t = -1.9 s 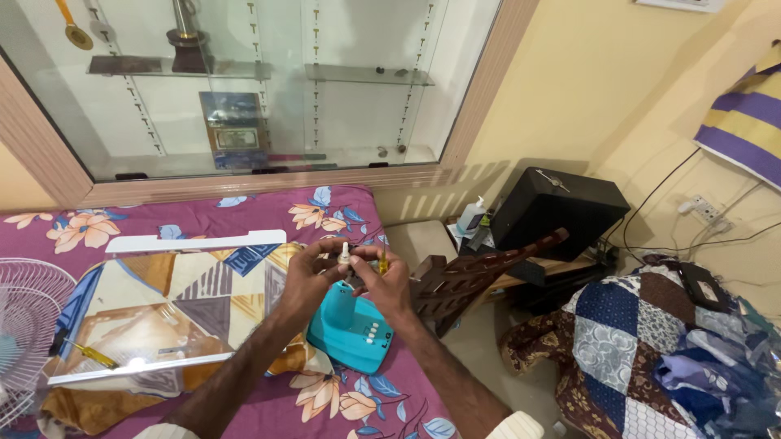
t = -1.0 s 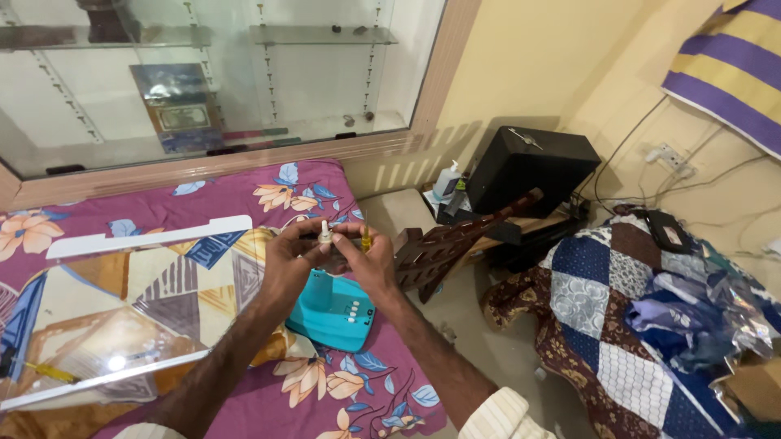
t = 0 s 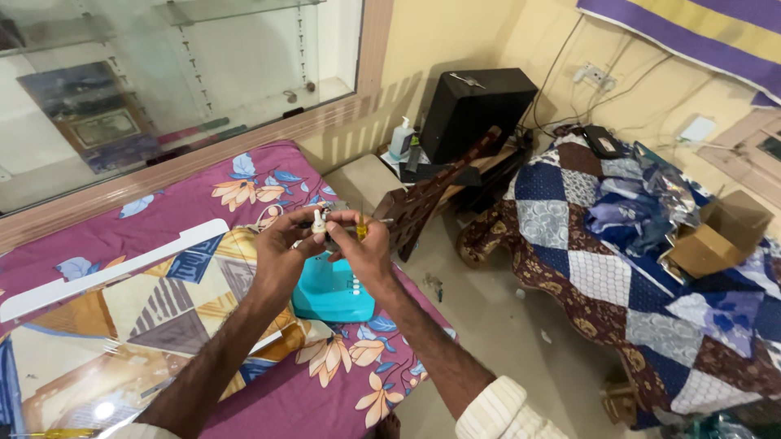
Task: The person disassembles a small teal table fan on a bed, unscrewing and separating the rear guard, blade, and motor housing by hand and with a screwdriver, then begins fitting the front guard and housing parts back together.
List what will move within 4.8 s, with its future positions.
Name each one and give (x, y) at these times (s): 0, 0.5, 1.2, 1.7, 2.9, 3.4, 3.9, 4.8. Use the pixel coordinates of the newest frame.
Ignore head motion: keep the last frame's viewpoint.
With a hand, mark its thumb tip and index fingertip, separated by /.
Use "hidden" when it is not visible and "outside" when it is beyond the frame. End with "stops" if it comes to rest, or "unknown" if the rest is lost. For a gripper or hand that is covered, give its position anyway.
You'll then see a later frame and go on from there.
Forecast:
small white plastic gear shaft: (317, 224) (318, 225) (315, 228) (313, 225) (316, 215) (276, 240) (274, 246) (270, 232)
small yellow-handled screwdriver: (361, 227) (360, 230) (359, 232) (356, 227) (361, 206) (316, 230) (314, 235) (304, 216)
left hand: (322, 237)/(318, 210) (321, 236)/(318, 212) (319, 242)/(316, 216) (317, 237)/(314, 211) (319, 228)/(314, 204) (281, 254)/(277, 229) (278, 260)/(274, 235) (280, 245)/(272, 223)
right hand: (331, 224)/(326, 217) (329, 226)/(326, 219) (326, 230)/(324, 223) (326, 226)/(322, 220) (330, 202)/(326, 199) (285, 230)/(279, 223) (284, 236)/(278, 228) (277, 223)/(269, 217)

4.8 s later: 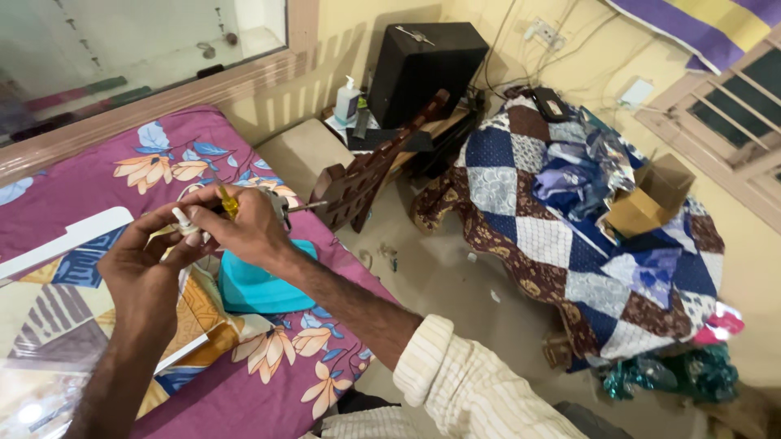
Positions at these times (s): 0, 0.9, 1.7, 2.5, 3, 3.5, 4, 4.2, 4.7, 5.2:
small white plastic gear shaft: (185, 224) (219, 210) (154, 224) (173, 227) (191, 223) (210, 206) (223, 206) (223, 200) (216, 202) (206, 215)
small yellow-handled screwdriver: (228, 204) (257, 190) (196, 202) (235, 198) (297, 166) (272, 185) (273, 190) (271, 187) (262, 187) (247, 189)
left hand: (199, 239)/(186, 213) (226, 222)/(216, 202) (173, 254)/(158, 224) (187, 243)/(169, 216) (204, 236)/(187, 207) (215, 219)/(196, 199) (211, 210)/(212, 199) (208, 204)/(211, 193) (202, 206)/(203, 191) (198, 220)/(193, 203)
right hand: (193, 213)/(184, 206) (222, 198)/(215, 195) (158, 214)/(156, 212) (196, 204)/(188, 201) (258, 174)/(249, 169) (232, 209)/(224, 200) (236, 213)/(228, 202) (234, 210)/(225, 196) (223, 206)/(217, 197) (214, 215)/(205, 212)

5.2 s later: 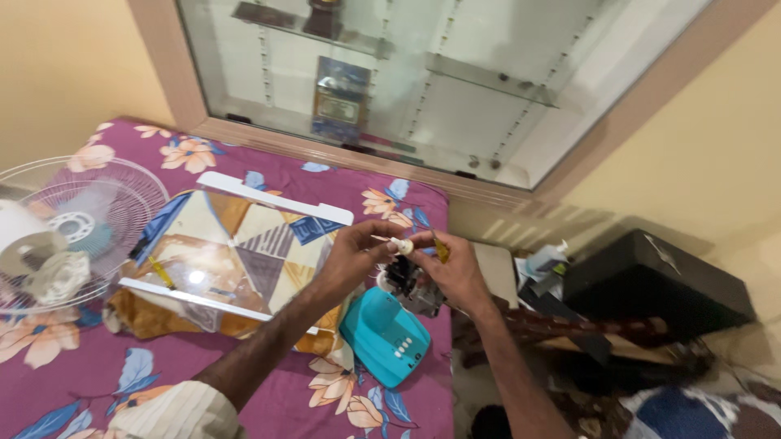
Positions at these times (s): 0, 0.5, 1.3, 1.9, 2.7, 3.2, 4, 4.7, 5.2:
small white plastic gear shaft: (403, 246) (398, 247) (406, 245) (413, 250) (416, 251) (419, 254) (418, 256) (412, 256) (410, 258)
small yellow-handled screwdriver: (441, 250) (438, 243) (445, 240) (455, 245) (459, 247) (460, 251) (458, 253) (441, 252) (432, 254)
left hand: (396, 246)/(400, 233) (391, 251)/(393, 234) (402, 251)/(405, 235) (405, 251)/(410, 240) (404, 254)/(411, 243) (402, 258)/(411, 246) (395, 254)/(401, 239) (393, 257)/(400, 247) (392, 258)/(398, 248)
right hand: (409, 251)/(405, 244) (407, 253)/(403, 244) (414, 250)/(409, 241) (425, 256)/(419, 248) (428, 258)/(423, 251) (431, 261)/(428, 254) (431, 262)/(430, 253) (422, 256)/(422, 248) (417, 258)/(420, 249)

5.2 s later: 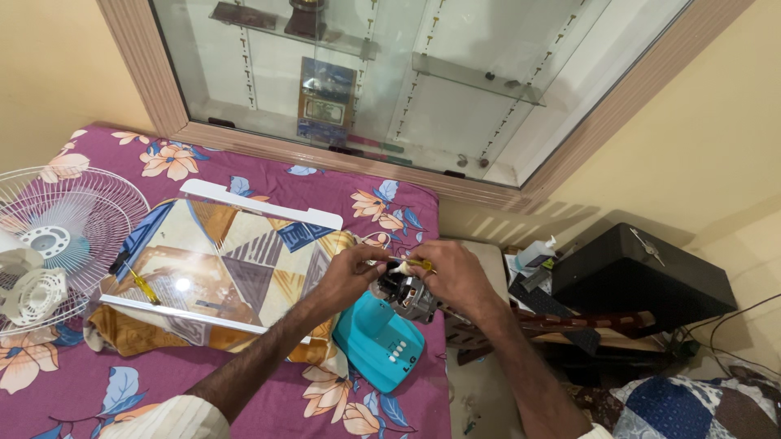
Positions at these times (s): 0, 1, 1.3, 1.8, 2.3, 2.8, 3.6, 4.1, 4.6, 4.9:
small white plastic gear shaft: (402, 268) hidden hidden hidden hidden (395, 268) (403, 261) (405, 252) (400, 254) (396, 252)
small yellow-handled screwdriver: (423, 265) (401, 266) (400, 265) (403, 263) (399, 265) (405, 264) (425, 252) (449, 244) (439, 246) (432, 249)
left hand: (383, 268)/(389, 258) (383, 269)/(389, 259) (384, 268)/(391, 257) (381, 269)/(391, 261) (387, 291)/(396, 257) (387, 294)/(395, 263) (388, 296)/(396, 260) (390, 278)/(393, 252) (388, 264)/(388, 254) (387, 258)/(391, 242)
right hand: (409, 270)/(411, 260) (404, 272)/(400, 263) (393, 273)/(395, 262) (404, 270)/(394, 261) (407, 269)/(392, 257) (410, 269)/(393, 258) (409, 259)/(406, 252) (420, 252)/(416, 247) (409, 257)/(404, 251) (404, 260)/(402, 254)

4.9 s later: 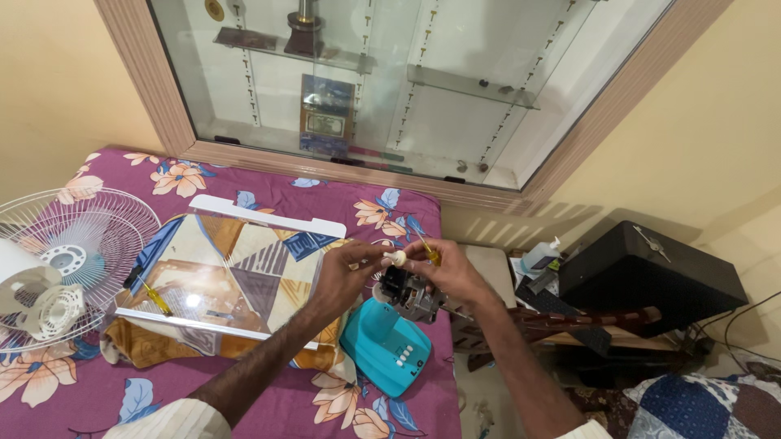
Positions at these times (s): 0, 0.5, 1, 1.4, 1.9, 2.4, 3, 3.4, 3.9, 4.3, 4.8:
small white plastic gear shaft: (397, 257) (395, 265) (397, 266) (396, 264) (393, 268) (392, 268) (393, 273) stops
small yellow-handled screwdriver: (432, 254) (440, 254) (421, 262) (424, 257) (437, 252) (437, 254) (434, 253) (433, 254) (428, 265) (416, 266) (407, 268)
left hand: (388, 263)/(391, 248) (390, 264)/(396, 253) (391, 263)/(399, 254) (390, 261)/(396, 252) (388, 262)/(396, 254) (389, 262)/(396, 255) (392, 269)/(401, 259) (394, 273)/(400, 266) (388, 279)/(393, 274) (354, 302)/(370, 266) (383, 313)/(380, 283)
right hand: (405, 265)/(403, 260) (413, 270)/(410, 263) (398, 281)/(396, 257) (395, 278)/(392, 259) (412, 265)/(405, 253) (412, 266)/(407, 253) (409, 268)/(405, 253) (406, 272)/(405, 255) (399, 278)/(400, 268) (394, 276)/(395, 268) (402, 283)/(398, 269)

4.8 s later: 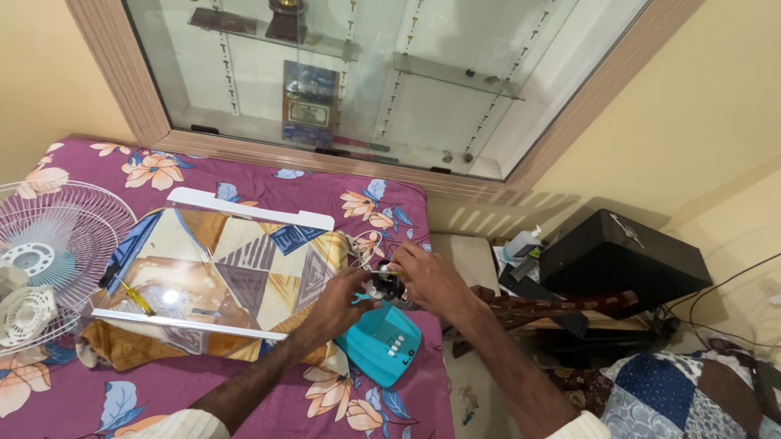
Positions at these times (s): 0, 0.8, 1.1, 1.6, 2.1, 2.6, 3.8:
small white plastic gear shaft: (389, 272) (387, 271) (388, 271) (389, 268) (389, 268) (391, 273) (400, 261)
small yellow-handled screwdriver: (405, 262) (391, 265) (406, 266) (452, 281) (460, 291) (399, 268) (416, 257)
left hand: (380, 307)/(376, 277) (380, 304)/(378, 272) (378, 300)/(378, 270) (376, 296)/(378, 268) (377, 300)/(379, 271) (386, 304)/(387, 274) (374, 290)/(385, 266)
right hand: (400, 277)/(396, 263) (396, 266)/(389, 257) (389, 267)/(392, 257) (429, 281)/(433, 280) (429, 301)/(446, 267) (387, 272)/(394, 260) (399, 257)/(409, 252)

